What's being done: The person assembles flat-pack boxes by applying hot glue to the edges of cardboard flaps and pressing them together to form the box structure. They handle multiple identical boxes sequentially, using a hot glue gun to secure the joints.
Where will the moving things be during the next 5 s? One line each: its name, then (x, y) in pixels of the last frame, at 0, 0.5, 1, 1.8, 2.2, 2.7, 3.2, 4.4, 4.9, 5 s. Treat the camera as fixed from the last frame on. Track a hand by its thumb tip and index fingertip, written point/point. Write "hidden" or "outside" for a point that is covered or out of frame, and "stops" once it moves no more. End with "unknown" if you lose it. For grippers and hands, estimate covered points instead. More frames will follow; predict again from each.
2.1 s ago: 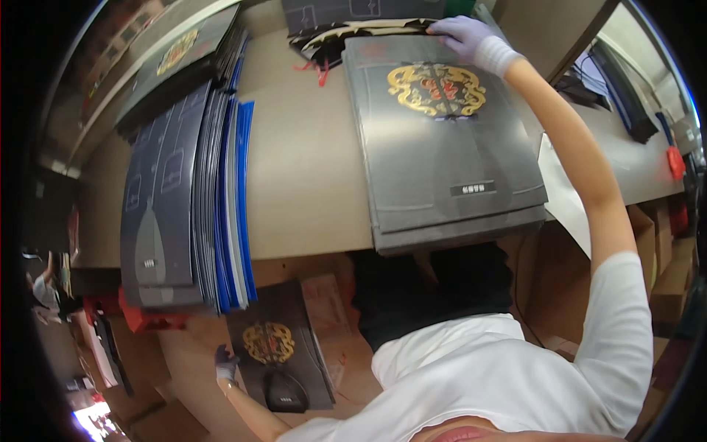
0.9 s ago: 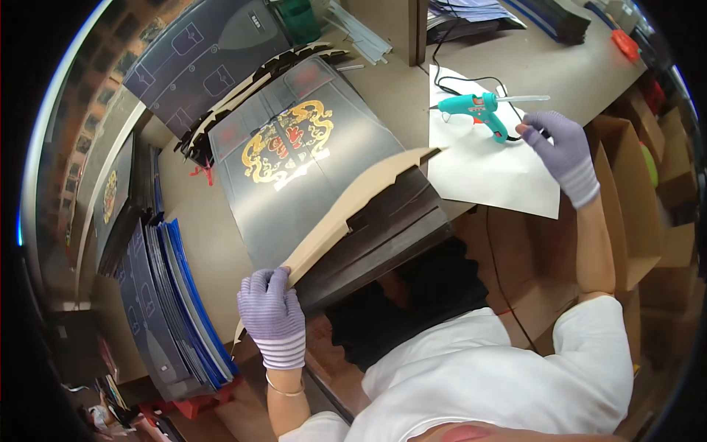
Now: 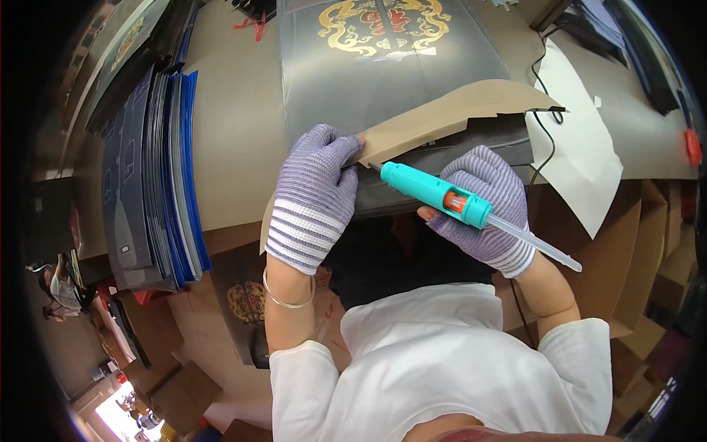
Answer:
teal hot glue gun: (444, 196) (464, 194) (497, 184) (600, 149) (572, 66) (593, 95) (586, 103) stops
curved black and brown cardboard collar strip: (411, 130) (410, 130) (411, 128) (401, 124) (352, 111) (352, 121) (384, 134) (425, 188) stops
left hand: (342, 165)/(355, 141) (342, 167)/(356, 140) (344, 168)/(356, 142) (325, 174)/(329, 155) (279, 182)/(281, 167) (278, 181)/(279, 166) (312, 149)/(320, 132) (361, 199)/(372, 186) (355, 207)/(373, 181) (358, 206)/(374, 181)
right hand: (418, 215)/(446, 195) (431, 213)/(460, 192) (459, 204)/(487, 178) (583, 157)/(581, 153) (562, 70)/(550, 65) (579, 100)/(576, 97) (573, 165)/(580, 164) (489, 166)/(482, 164) (487, 171)/(480, 160) (486, 170)/(479, 161)

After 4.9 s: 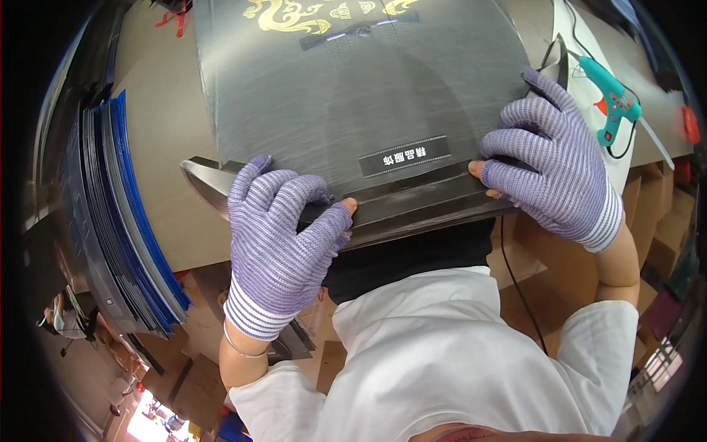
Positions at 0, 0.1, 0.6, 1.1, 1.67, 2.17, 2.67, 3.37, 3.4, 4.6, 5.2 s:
curved black and brown cardboard collar strip: (413, 204) (412, 204) (391, 208) (381, 205) (346, 233) (351, 225) (352, 217) (402, 193) (398, 196) (415, 187) (413, 191)
left hand: (328, 234)/(345, 205) (331, 232)/(346, 204) (336, 230)/(350, 200) (336, 240)/(322, 213) (339, 247)/(322, 221) (320, 250)/(303, 223) (329, 237)/(317, 212) (351, 220)/(339, 202) (350, 217)/(341, 201) (276, 199)/(285, 187) (320, 236)/(346, 191)
right hand: (492, 180)/(485, 171) (490, 179)/(484, 171) (447, 209)/(422, 195) (445, 222)/(448, 207) (381, 243)/(368, 220) (411, 254)/(411, 232) (401, 227)/(413, 218) (463, 193)/(454, 184) (457, 196)/(447, 186) (532, 128)/(513, 123) (497, 186)/(477, 181)

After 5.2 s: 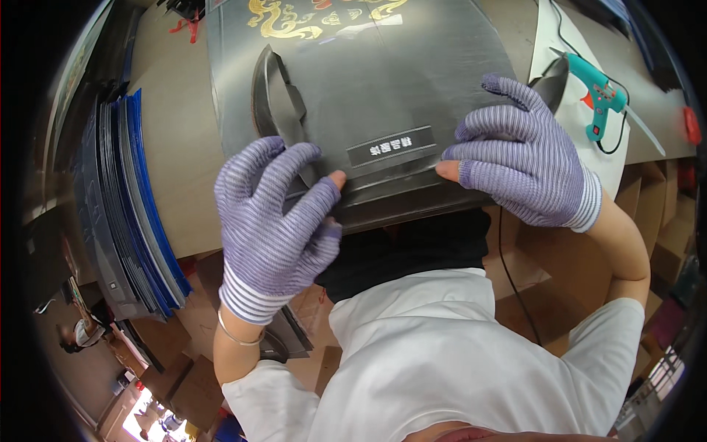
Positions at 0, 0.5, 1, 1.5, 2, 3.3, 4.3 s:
teal hot glue gun: (598, 86) (598, 86) (598, 86) (598, 86) (598, 86) (598, 86) (638, 40)
curved black and brown cardboard collar strip: (393, 179) (402, 175) (400, 177) (400, 178) (400, 162) (389, 195) (387, 208)
left hand: (310, 221)/(333, 179) (338, 204)/(338, 195) (339, 205)/(340, 193) (299, 185)/(272, 163) (325, 115)/(290, 78) (356, 81)/(335, 78) (260, 175)/(241, 140)
right hand: (475, 175)/(454, 170) (481, 158)/(464, 150) (477, 180)/(464, 172) (524, 139)/(502, 126) (456, 91)/(447, 49) (354, 64)/(385, 60) (625, 55)/(613, 39)

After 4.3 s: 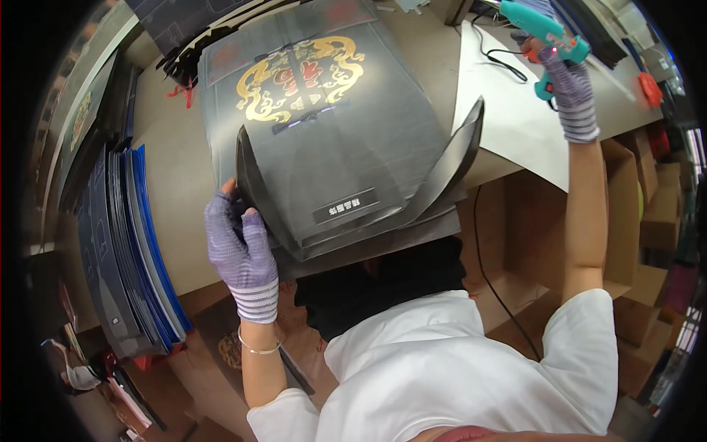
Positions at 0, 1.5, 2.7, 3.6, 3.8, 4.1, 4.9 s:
teal hot glue gun: (546, 29) (372, 204) (385, 122) (381, 142) (397, 125) (375, 153) (386, 124)
curved black and brown cardboard collar strip: (353, 232) (342, 246) (349, 238) (357, 236) stops
right hand: (541, 50)/(531, 40) (360, 228)/(373, 187) (359, 151)/(385, 130) (353, 164)/(383, 142) (370, 153)/(399, 130) (353, 175)/(385, 145) (354, 154)/(389, 127)

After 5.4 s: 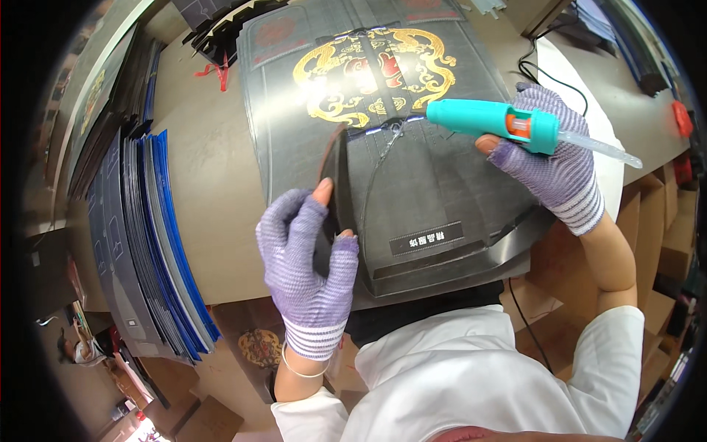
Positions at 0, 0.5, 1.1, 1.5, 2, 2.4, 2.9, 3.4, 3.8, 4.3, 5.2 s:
teal hot glue gun: (497, 122) (483, 131) (463, 127) (478, 134) (496, 139) (468, 123) (494, 147) (528, 178) (530, 179) (518, 157) (550, 203)
left hand: (345, 238)/(323, 189) (358, 219)/(362, 175) (361, 217)/(364, 178) (363, 216)/(364, 178) (364, 217)/(365, 179) (363, 215)/(364, 177) (364, 214)/(365, 177) (363, 213)/(364, 176) (360, 210)/(361, 175) stops
right hand: (469, 151)/(492, 127) (457, 159)/(478, 134) (449, 154)/(468, 130) (465, 162)/(493, 134) (483, 166)/(508, 137) (455, 155)/(476, 124) (480, 173)/(507, 144) (512, 198)/(539, 169) (518, 200)/(543, 174) (511, 187)/(535, 156) (550, 232)/(563, 179)

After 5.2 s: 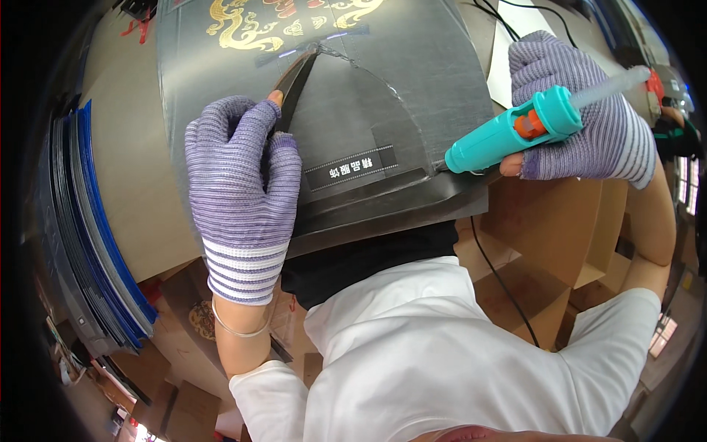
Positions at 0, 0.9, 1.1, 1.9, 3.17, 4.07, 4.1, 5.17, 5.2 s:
teal hot glue gun: (515, 130) (503, 102) (468, 101) (599, 70) (558, 66) stops
curved black and brown cardboard collar strip: (362, 204) (364, 203) (362, 203) (356, 199) (361, 192) (360, 190) (360, 191) (352, 181) (352, 182)
left hand: (275, 143)/(274, 106) (276, 144)/(276, 103) (273, 145)/(272, 107) (271, 140)/(266, 106) (272, 139)/(270, 98) (276, 134)/(276, 97) (277, 133)/(277, 96) (384, 198)/(398, 172) (383, 198)/(398, 172)
right hand: (514, 169)/(528, 109) (503, 145)/(503, 87) (475, 138)/(481, 90) (588, 78)/(578, 67) (452, 127)/(429, 93) (404, 120)/(388, 75) (398, 121)/(390, 79) (355, 81)/(347, 61) (355, 80)/(347, 60)

